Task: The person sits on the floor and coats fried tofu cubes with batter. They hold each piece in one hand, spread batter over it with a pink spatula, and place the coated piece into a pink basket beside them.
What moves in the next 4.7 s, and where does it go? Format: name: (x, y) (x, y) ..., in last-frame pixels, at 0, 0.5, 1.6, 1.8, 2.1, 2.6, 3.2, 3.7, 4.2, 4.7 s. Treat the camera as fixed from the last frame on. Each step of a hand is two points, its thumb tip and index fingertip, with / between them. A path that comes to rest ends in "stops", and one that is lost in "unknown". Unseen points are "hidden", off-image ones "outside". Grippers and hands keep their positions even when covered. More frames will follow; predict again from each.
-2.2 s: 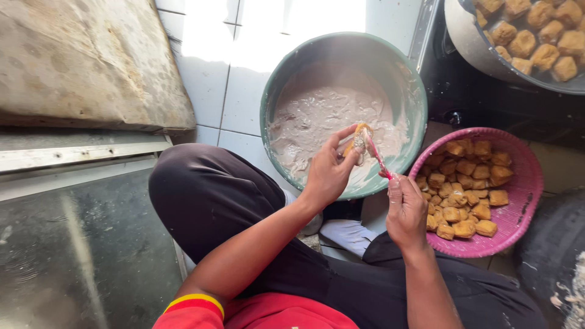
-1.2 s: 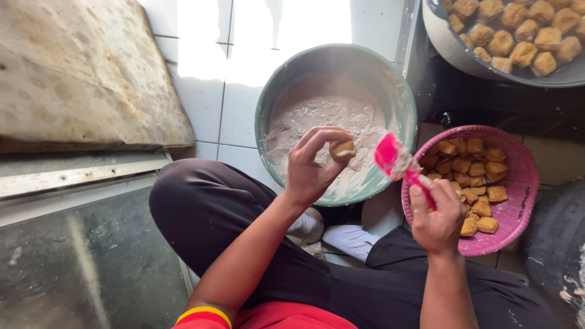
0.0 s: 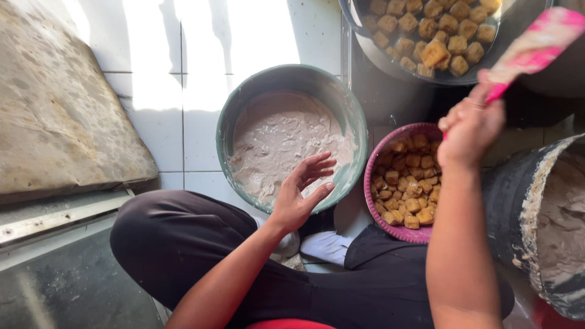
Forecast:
pink spatula: (516, 64) (437, 157) (377, 163) (372, 159) (373, 161) (341, 174) (346, 168) (340, 191) (376, 179) (496, 87)
fried tofu cube: hidden hidden (337, 183) (336, 190) (330, 188) (326, 177) (320, 166) (307, 168) (344, 191) hidden
left hand: (331, 187)/(327, 154) (323, 179)/(325, 159) (334, 189)/(337, 181) (334, 188)/(338, 181) (333, 179)/(336, 181) (318, 173)/(313, 148) (324, 185)/(303, 138) (307, 177)/(305, 138) (345, 206)/(336, 154) (325, 182)/(318, 147)
right hand: (481, 88)/(476, 77) (405, 161)/(421, 168) (340, 193)/(346, 184) (347, 195)/(351, 186) (351, 187)/(351, 184) (347, 189)/(344, 189) (349, 187)/(351, 182) (356, 204)/(358, 195) (341, 202)/(341, 191) (452, 98)/(449, 90)

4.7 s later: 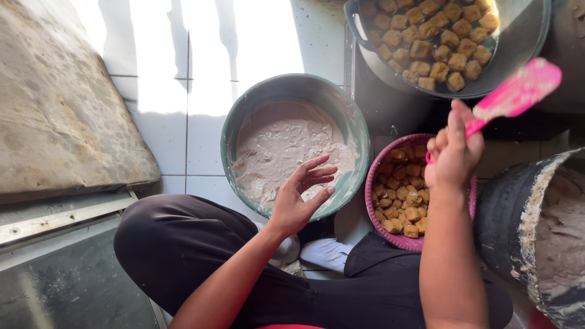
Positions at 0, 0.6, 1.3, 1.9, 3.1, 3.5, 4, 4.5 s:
pink spatula: (498, 103) (419, 172) (383, 158) (305, 194) (371, 163) (366, 170) (355, 173) (353, 188)
fried tofu cube: hidden hidden hidden (274, 158) (346, 200) (333, 175) (322, 160) (317, 174)
left hand: (332, 191)/(326, 156) (329, 184)/(328, 157) (341, 185)/(347, 186) (268, 160)/(274, 143) (338, 194)/(342, 187) (326, 179)/(328, 181) (313, 170)/(319, 166) (328, 185)/(322, 164)
right hand: (456, 113)/(452, 104) (392, 177)/(398, 174) (347, 194)/(349, 188) (312, 197)/(309, 195) (362, 196)/(360, 192) (368, 193)/(357, 197) (366, 190)/(366, 184) (362, 203)/(368, 194)

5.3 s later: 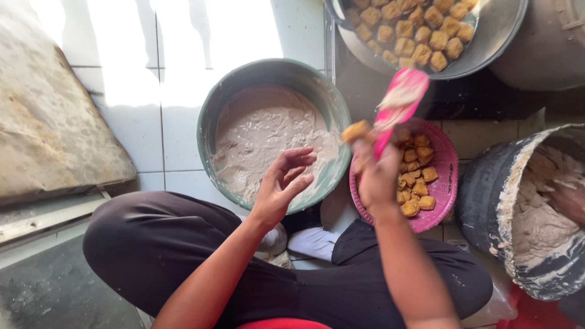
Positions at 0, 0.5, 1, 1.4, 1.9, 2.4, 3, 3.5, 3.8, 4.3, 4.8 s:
pink spatula: (394, 111) (477, 120) (381, 159) (404, 148) (379, 161) (375, 148) (328, 169) (346, 170) (357, 172) (363, 173) (467, 58)
fried tofu cube: hidden hidden hidden (352, 165) (316, 175) (320, 173) (309, 166) (315, 170) (302, 169) (315, 185) (417, 63)
left hand: (313, 182)/(309, 151) (303, 171)/(302, 150) (307, 175)/(306, 157) (327, 182)/(326, 170) (307, 173)/(311, 168) (317, 175)/(315, 172) (307, 173)/(314, 155) (317, 188)/(317, 161) (308, 179)/(310, 164) (313, 197)/(315, 178) (323, 193)/(321, 161)
right hand: (361, 140)/(358, 136) (458, 130)/(446, 140) (354, 177)/(367, 174) (357, 162)/(375, 168) (329, 180)/(347, 181) (343, 177)/(346, 177) (332, 188)/(328, 182) (351, 188)/(355, 183) (362, 189)/(367, 184) (341, 197)/(338, 186) (424, 79)/(437, 70)

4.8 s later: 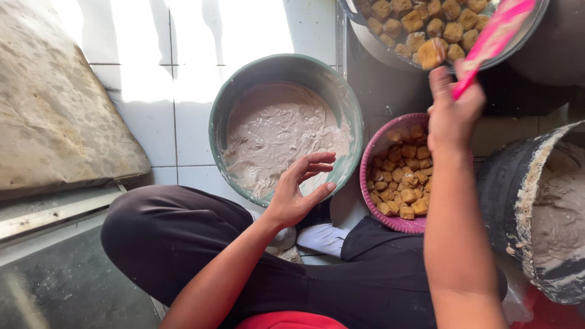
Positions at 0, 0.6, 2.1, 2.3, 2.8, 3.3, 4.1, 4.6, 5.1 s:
pink spatula: (484, 48) (404, 158) hidden (287, 194) (352, 140) (359, 140) (350, 155) (356, 159) (351, 164)
fried tofu cube: hidden hidden (255, 132) (246, 135) (325, 181) (337, 188) (316, 155) (299, 149) (313, 160)
left hand: (333, 186)/(331, 154) (335, 181)/(334, 158) (254, 136)/(255, 126) (244, 137)/(247, 129) (325, 175)/(320, 172) (333, 178)/(336, 179) (313, 174)/(309, 133) (304, 158)/(300, 137) (312, 174)/(297, 130)
right hand: (439, 70)/(453, 61) (369, 175)/(376, 167) (295, 194)/(289, 190) (292, 196)/(286, 192) (342, 182)/(342, 168) (346, 174)/(347, 171) (361, 171)/(367, 168) (368, 171)/(376, 170) (366, 177)/(353, 193)

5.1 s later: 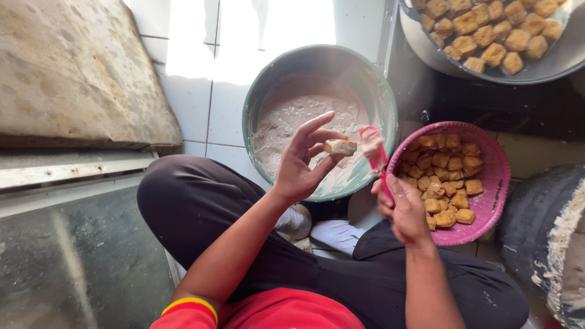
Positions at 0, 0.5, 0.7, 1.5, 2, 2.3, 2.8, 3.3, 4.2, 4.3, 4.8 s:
pink spatula: (377, 159) (413, 147) (512, 84) (421, 162) (449, 155) (378, 168) (372, 152) (359, 158) (372, 183) (359, 179) (401, 172)
fried tofu cube: (340, 147) (376, 171) (455, 93) hidden hidden hidden hidden hidden hidden hidden hidden
fried tofu cube: hidden hidden hidden hidden (401, 162) (340, 168) (337, 156) (344, 152) (336, 153) (338, 154) (356, 177)
left hand: (337, 161)/(329, 115) (365, 194)/(361, 135) (355, 185)/(354, 133) (350, 172)/(350, 139) (356, 172)/(355, 149) (349, 169)/(351, 154) (334, 152)/(342, 151) (346, 165)/(351, 137) (340, 162)/(338, 143) (340, 165)/(344, 147) (358, 194)/(360, 165)
right hand: (390, 174)/(375, 188) (375, 179)/(375, 164) (458, 104)/(461, 101) (391, 174)/(406, 176) (401, 170)/(411, 172) (344, 187)/(354, 181) (355, 175)/(355, 176) (365, 177)/(364, 171) (381, 198)/(385, 191) (375, 198)/(378, 191) (356, 193)/(362, 191)

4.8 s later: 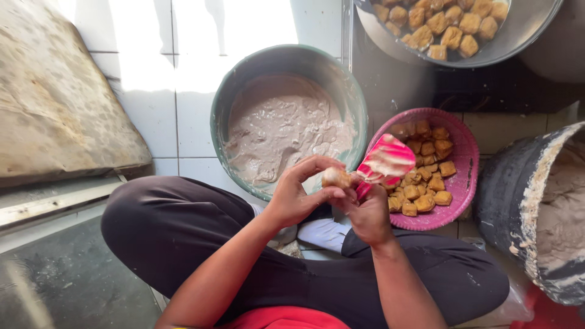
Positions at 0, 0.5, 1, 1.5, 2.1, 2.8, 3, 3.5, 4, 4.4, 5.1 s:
pink spatula: (380, 169) (504, 79) (404, 155) (434, 139) (387, 146) (305, 128) (302, 147) (296, 190) (329, 152) (341, 148) (338, 159)
fried tofu cube: hidden hidden hidden (389, 146) (330, 168) (306, 153) (287, 142) (271, 129) (299, 138) (301, 136) (298, 152)
left hand: (341, 198)/(338, 167) (323, 166)/(325, 153) (310, 162)/(315, 148) (321, 160)/(327, 149) (319, 165)/(331, 157) (295, 146)/(304, 144) (276, 134)/(285, 134) (261, 128)/(263, 121) (295, 142)/(290, 123) (299, 144)/(296, 123) (309, 164)/(290, 122)
right hand: (338, 196)/(344, 192) (467, 83)/(450, 81) (372, 169)/(378, 160) (389, 143)/(395, 139) (334, 180)/(340, 164) (325, 162)/(324, 154) (309, 171)/(304, 164) (307, 196)/(301, 193) (340, 174)/(327, 173) (350, 168)/(351, 158) (350, 175)/(354, 165)

